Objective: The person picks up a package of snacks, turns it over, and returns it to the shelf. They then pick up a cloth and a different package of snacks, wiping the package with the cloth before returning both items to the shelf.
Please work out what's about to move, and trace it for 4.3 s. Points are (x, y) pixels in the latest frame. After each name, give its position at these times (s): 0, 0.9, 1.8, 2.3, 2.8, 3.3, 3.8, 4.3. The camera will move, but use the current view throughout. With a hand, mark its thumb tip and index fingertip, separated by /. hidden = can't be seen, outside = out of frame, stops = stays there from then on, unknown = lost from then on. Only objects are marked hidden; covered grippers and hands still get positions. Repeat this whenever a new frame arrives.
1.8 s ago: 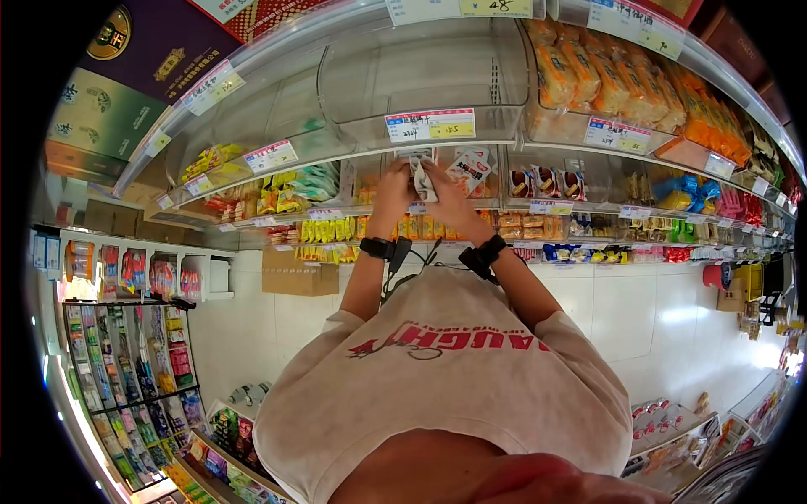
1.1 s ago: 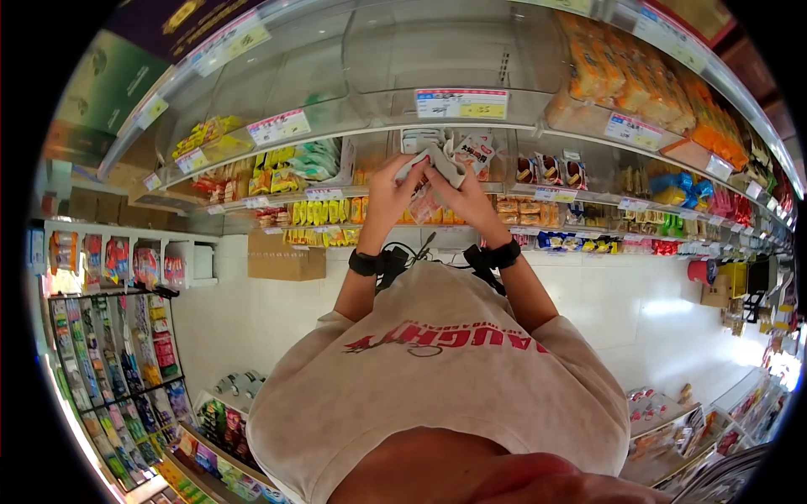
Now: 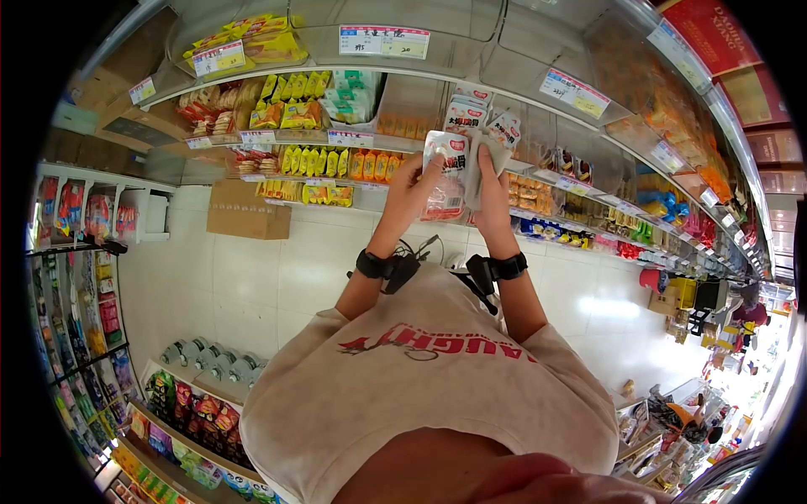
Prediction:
grey cloth: (487, 164) (536, 175) (564, 208) (555, 201) (529, 199) (493, 188) (518, 160) (512, 150)
white and orange snack packet: (445, 174) (510, 165) (520, 165) (516, 191) (479, 204) (458, 232) (483, 181) (500, 132)
left hand: (442, 160)/(446, 165) (538, 177)/(527, 193) (547, 196)/(541, 185) (537, 202)/(528, 185) (479, 211)/(478, 210) (464, 218)/(457, 220) (491, 165)/(496, 157) (522, 120)/(524, 123)
right hand: (478, 153)/(472, 148) (525, 195)/(549, 167) (556, 205)/(552, 190) (544, 203)/(542, 191) (522, 191)/(514, 178) (480, 185)/(476, 193) (515, 169)/(528, 145) (507, 171)/(523, 138)

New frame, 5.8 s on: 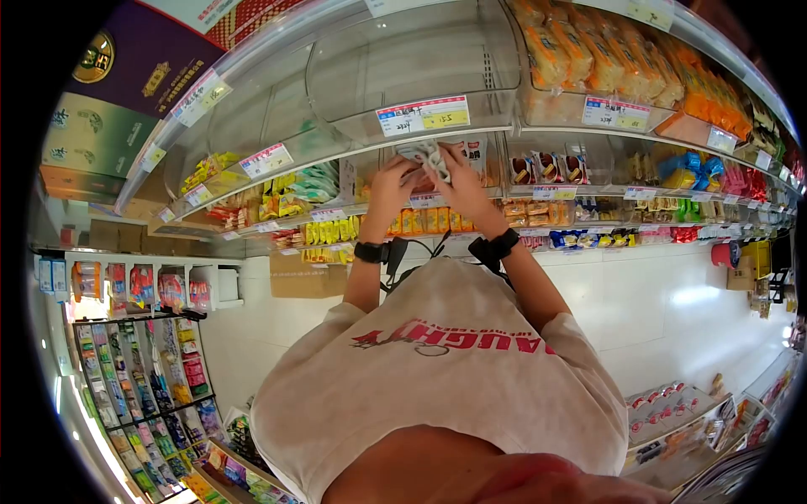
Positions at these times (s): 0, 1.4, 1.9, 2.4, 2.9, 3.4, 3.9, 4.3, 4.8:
grey cloth: (432, 161) (384, 241) (498, 233) (556, 270) (540, 268) (541, 248) (480, 226) (409, 243) (399, 228)
white and orange snack packet: (415, 174) (413, 217) (477, 245) (521, 251) (483, 261) (486, 273) (438, 229) (431, 253) (429, 204)
left hand: (416, 174)/(416, 167) (371, 241)/(397, 226) (463, 253)/(459, 253) (526, 253)/(538, 248) (503, 275)/(507, 280) (483, 281)/(476, 281) (406, 254)/(412, 246) (380, 266)/(380, 275) (399, 239)/(409, 240)
right hand: (429, 167)/(434, 149) (385, 256)/(379, 219) (482, 244)/(485, 234) (546, 278)/(556, 249) (533, 263)/(527, 253) (532, 253)/(526, 252) (459, 237)/(459, 230) (394, 248)/(404, 244) (398, 230)/(406, 206)

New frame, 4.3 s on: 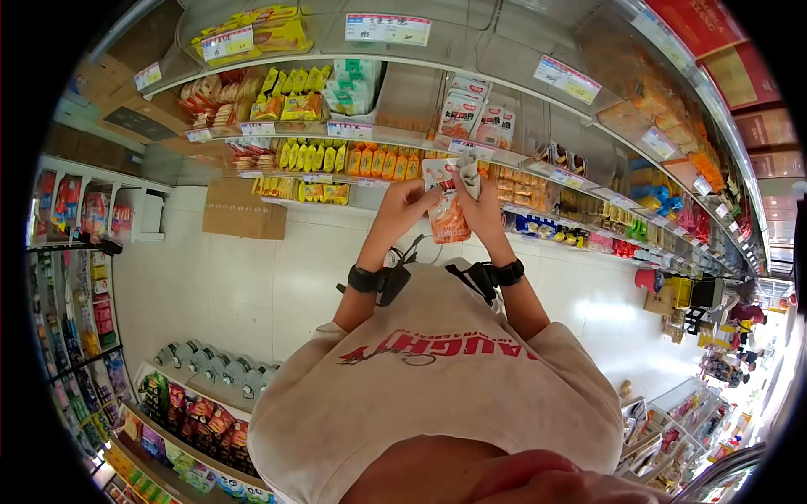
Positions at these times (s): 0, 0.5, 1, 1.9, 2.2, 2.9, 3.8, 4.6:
grey cloth: (469, 178) (475, 160) (506, 153) (503, 126) (509, 119) (518, 122) (442, 165) (489, 175)
white and orange snack packet: (446, 200) (461, 150) (507, 122) (494, 125) stops
white and orange snack packet: (459, 118) (459, 118) (459, 118) (462, 116) (463, 115) (470, 121) (420, 139) (472, 143)
left hand: (439, 192)/(428, 203) (458, 171)/(463, 177) (508, 116)/(503, 128) (494, 102)/(496, 95) (472, 110)/(477, 97) (490, 116)/(488, 112) (431, 144)/(412, 129) (472, 134)/(494, 140)
right hand: (455, 178)/(459, 179) (474, 161)/(487, 142) (505, 168)/(516, 133) (499, 130)/(503, 133) (501, 121)/(503, 122) (507, 118)/(506, 113) (450, 179)/(448, 154) (488, 184)/(495, 155)

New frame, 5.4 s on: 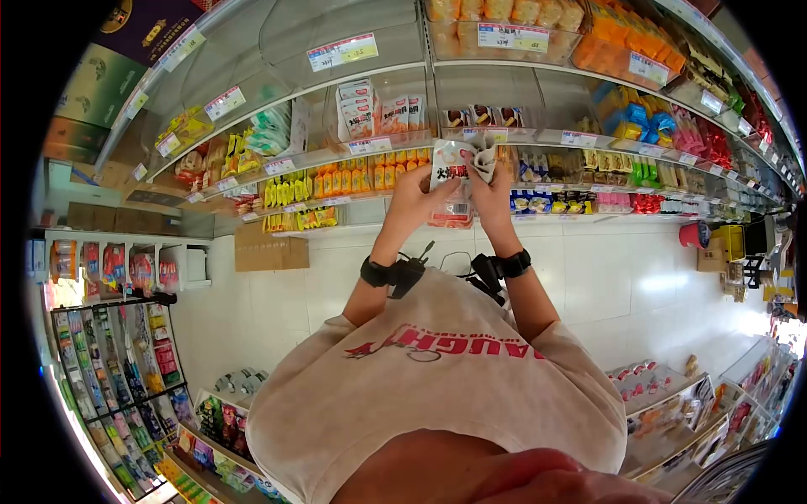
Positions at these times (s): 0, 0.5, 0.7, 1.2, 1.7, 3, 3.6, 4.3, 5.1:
grey cloth: (482, 163) (470, 179) (468, 174) (435, 155) (368, 172) (387, 124) (392, 93) (379, 115) (360, 110)
white and orange snack packet: (451, 183) (444, 159) (447, 179) (409, 186) (339, 177) (380, 127) (390, 122) (405, 113) (405, 113)
white and orange snack packet: (358, 117) (358, 117) (358, 117) (358, 117) (358, 117) (358, 117) (358, 117) (358, 117) (341, 121)
left hand: (453, 184)/(451, 174) (461, 180)/(460, 167) (451, 185)/(457, 185) (376, 173)/(380, 188) (305, 174)/(313, 181) (367, 109)/(374, 109) (387, 103)/(390, 88) (363, 117)/(364, 102) (341, 115)/(341, 111)
right hand: (467, 158)/(464, 158) (461, 189)/(464, 166) (459, 177)/(459, 157) (417, 162)/(414, 156) (349, 169)/(356, 167) (385, 143)/(382, 111) (388, 103)/(392, 99) (382, 124)/(392, 118) (347, 127)/(350, 115)

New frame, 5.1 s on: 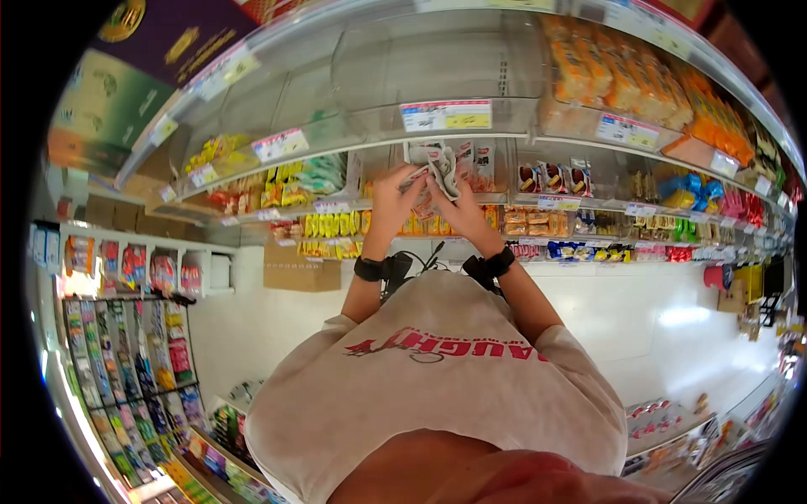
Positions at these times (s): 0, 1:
grey cloth: (443, 171) (373, 250)
white and orange snack packet: (417, 179) (365, 222)
left hand: (423, 177)/(422, 171) (358, 230)/(381, 229)
right hand: (428, 190)/(429, 174) (366, 249)/(361, 218)

